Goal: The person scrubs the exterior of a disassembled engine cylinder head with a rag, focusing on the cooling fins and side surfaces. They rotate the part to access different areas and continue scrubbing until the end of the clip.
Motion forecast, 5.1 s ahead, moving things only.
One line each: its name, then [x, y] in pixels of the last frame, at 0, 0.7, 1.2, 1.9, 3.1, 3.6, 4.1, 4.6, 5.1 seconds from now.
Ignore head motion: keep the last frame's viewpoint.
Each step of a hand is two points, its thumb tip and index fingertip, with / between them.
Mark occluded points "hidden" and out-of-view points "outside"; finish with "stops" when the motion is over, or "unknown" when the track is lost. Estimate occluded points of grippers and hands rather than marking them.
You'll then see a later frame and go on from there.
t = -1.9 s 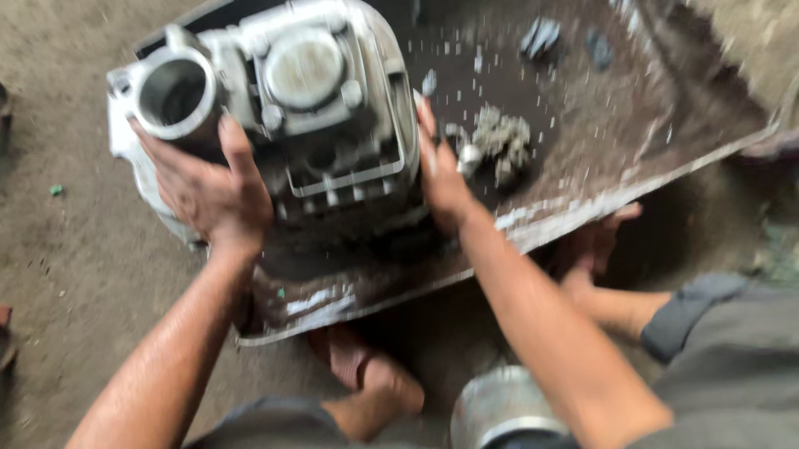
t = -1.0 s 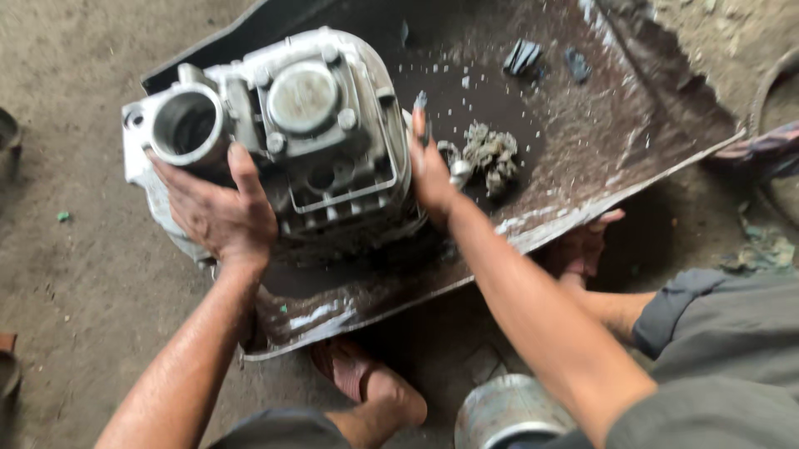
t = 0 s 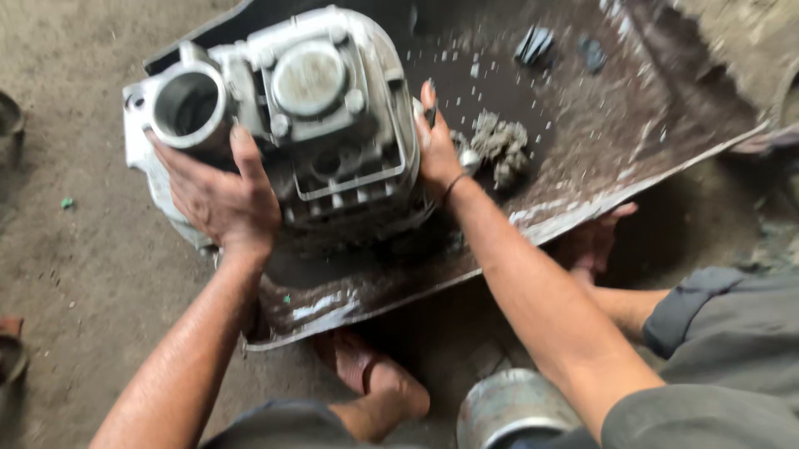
small dark scrubbing rag: [429, 115] [429, 113] [429, 153] [429, 154] [431, 136] [429, 142] [437, 126] [442, 132] [447, 138]
left hand: [242, 132]/[145, 134] [238, 126]/[142, 128] [235, 123]/[130, 120] [243, 132]/[140, 129] [241, 127]/[144, 126] [236, 129]/[137, 123] [245, 140]/[149, 135] [239, 133]/[140, 129] [231, 129]/[128, 127]
right hand: [418, 113]/[425, 88] [419, 116]/[426, 87] [412, 136]/[414, 106] [417, 140]/[426, 104] [418, 133]/[419, 102] [417, 134]/[422, 100] [420, 128]/[421, 100] [419, 139]/[422, 111] [457, 118]/[443, 133]

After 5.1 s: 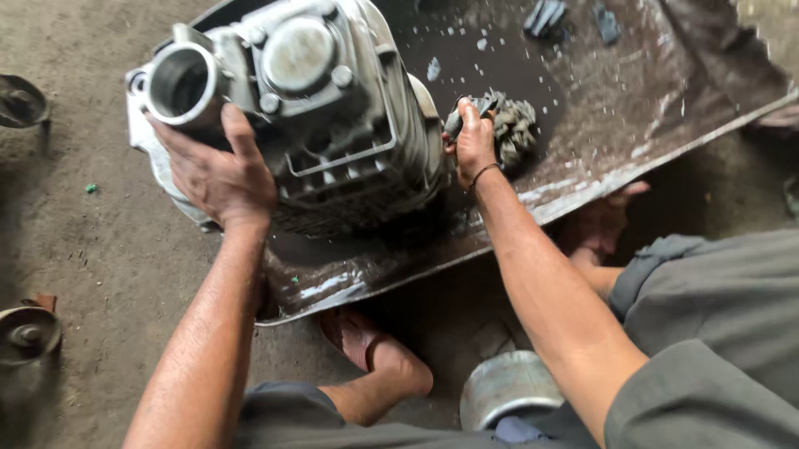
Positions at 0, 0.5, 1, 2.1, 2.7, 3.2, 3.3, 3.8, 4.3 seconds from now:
silver finned engine cylinder head: [301, 117] [310, 122] [309, 114] [306, 112] [309, 106] [309, 106] [310, 102] [314, 107] [305, 105]
small dark scrubbing rag: [456, 122] [445, 131] [428, 130] [424, 122] [427, 156] [426, 166] [426, 163] [438, 147] [430, 117]
left hand: [235, 120]/[146, 123] [235, 118]/[151, 115] [234, 116]/[151, 106] [232, 118]/[155, 112] [228, 107]/[151, 106] [230, 113]/[157, 112] [230, 107]/[155, 108] [234, 118]/[168, 114] [225, 121]/[157, 119]
right hand: [465, 101]/[452, 118] [430, 133]/[434, 141] [412, 132]/[428, 140] [411, 120]/[420, 130] [416, 147]/[428, 160] [414, 160]/[423, 165] [415, 155]/[427, 160] [428, 147]/[432, 142] [419, 120]/[430, 131]

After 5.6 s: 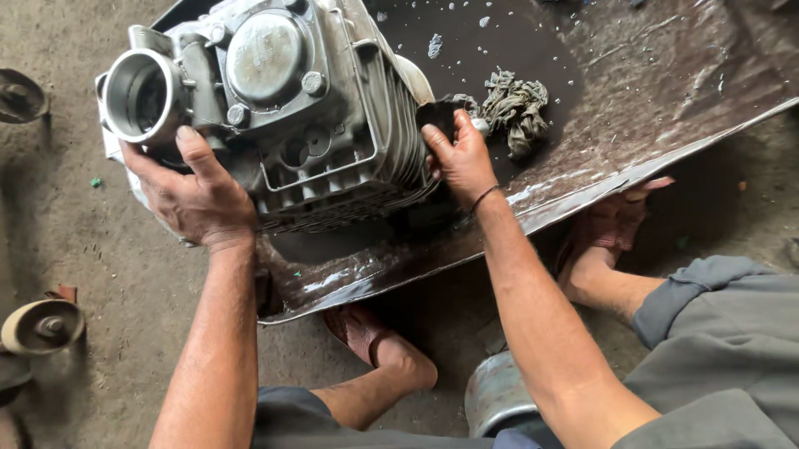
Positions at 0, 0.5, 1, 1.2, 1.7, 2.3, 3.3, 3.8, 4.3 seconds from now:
silver finned engine cylinder head: [285, 110] [286, 103] [279, 103] [283, 106] [281, 125] [292, 132] [282, 139] [310, 134] [298, 143]
small dark scrubbing rag: [437, 118] [434, 117] [434, 116] [432, 155] [430, 160] [442, 147] [454, 150] [444, 121] [448, 118]
left hand: [188, 134]/[118, 133] [186, 129]/[116, 127] [182, 127]/[120, 130] [184, 131]/[123, 132] [191, 120]/[127, 127] [200, 125]/[130, 127] [188, 121]/[145, 131] [216, 126]/[213, 136] [200, 119]/[194, 135]
right hand: [428, 129]/[436, 128] [418, 117]/[435, 133] [416, 121]/[434, 137] [416, 154]/[437, 171] [415, 162]/[427, 171] [425, 145]/[441, 156] [434, 148]/[448, 159] [423, 132]/[435, 141] [427, 127]/[442, 138]

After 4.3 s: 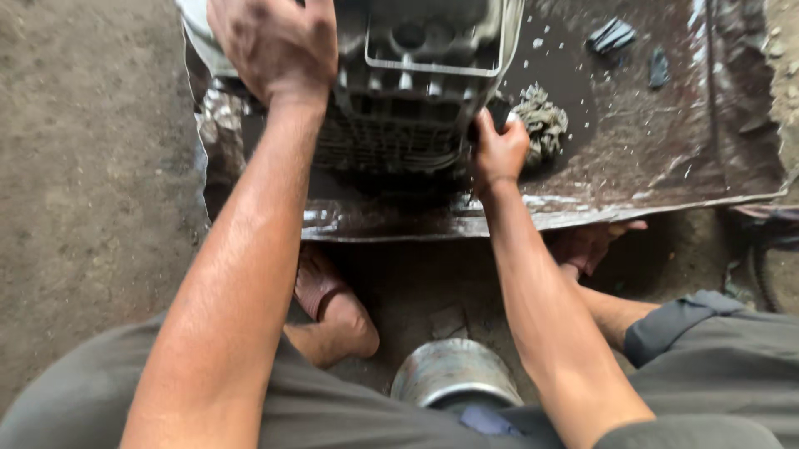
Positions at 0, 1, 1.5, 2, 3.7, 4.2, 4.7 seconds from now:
silver finned engine cylinder head: [381, 57] [380, 54] [379, 52] [376, 54] hidden [377, 53] [374, 20]
small dark scrubbing rag: [497, 115] [489, 121] [476, 125] [469, 132] [476, 132] [502, 115] [497, 115]
right hand: [476, 113]/[481, 130] [466, 120]/[473, 134] [459, 122]/[470, 133] [463, 118]/[469, 132] [458, 131]/[468, 144] [483, 108]/[492, 116] [483, 109]/[494, 123]

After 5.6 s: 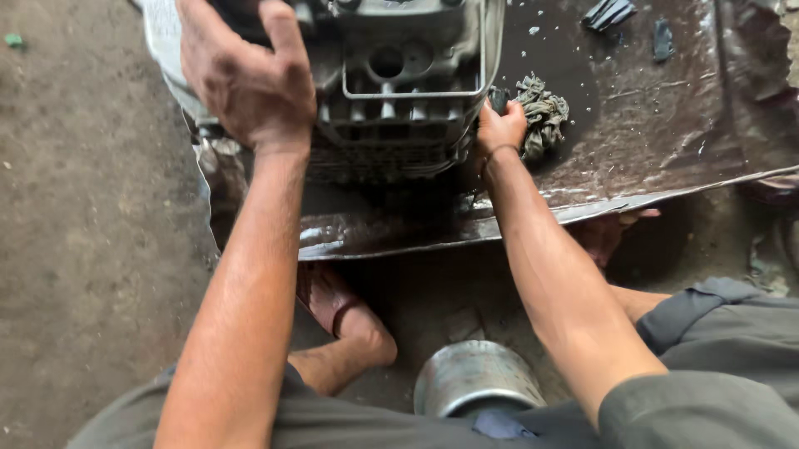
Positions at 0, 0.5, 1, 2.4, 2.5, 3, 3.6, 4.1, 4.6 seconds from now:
silver finned engine cylinder head: [360, 65] [360, 43] [357, 60] [357, 62] [359, 66] [359, 51] [352, 37] [353, 47] [364, 35]
small dark scrubbing rag: [498, 100] [490, 120] [492, 103] [494, 99] [496, 102] [477, 129] [477, 119] [492, 93] [470, 141]
left hand: [272, 22]/outside [264, 16]/outside [262, 20]/outside [265, 17]/outside [266, 15]/outside [263, 8]/outside [259, 9]/outside [260, 24]/outside [268, 9]/outside
right hand: [481, 103]/[486, 112] [476, 112]/[476, 129] [477, 111]/[483, 133] [480, 109]/[481, 128] [480, 105]/[481, 122] [474, 115]/[476, 127] [471, 115]/[475, 129] [480, 101]/[481, 118] [476, 133]/[474, 141]

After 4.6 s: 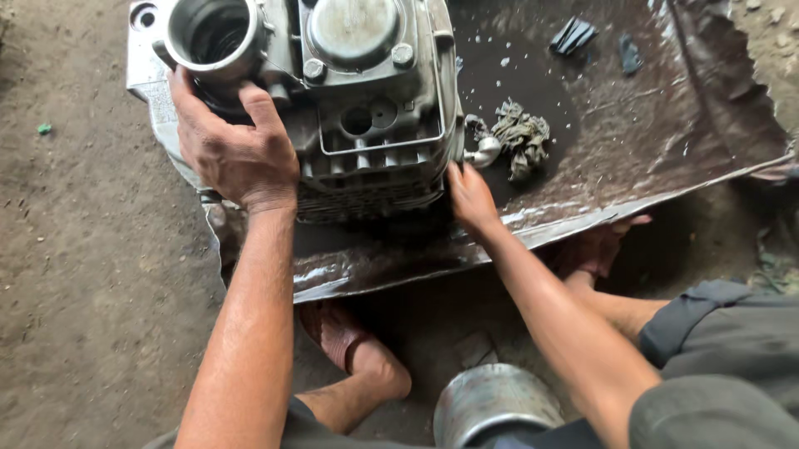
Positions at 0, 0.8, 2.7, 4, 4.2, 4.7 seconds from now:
silver finned engine cylinder head: [333, 92] [342, 102] [338, 126] [341, 121] [339, 120] [337, 127]
small dark scrubbing rag: [459, 162] [469, 163] [456, 190] hidden hidden hidden
left hand: [247, 88]/[174, 66] [248, 91]/[181, 70] [248, 79]/[207, 89] [262, 81]/[223, 93] [258, 80]/[225, 93] [251, 78]/[220, 94]
right hand: [463, 155]/[465, 161] [460, 164]/[455, 181] [445, 191]/[440, 185] [413, 184]/[407, 177] [420, 191]/[416, 189] [430, 188]/[428, 189]

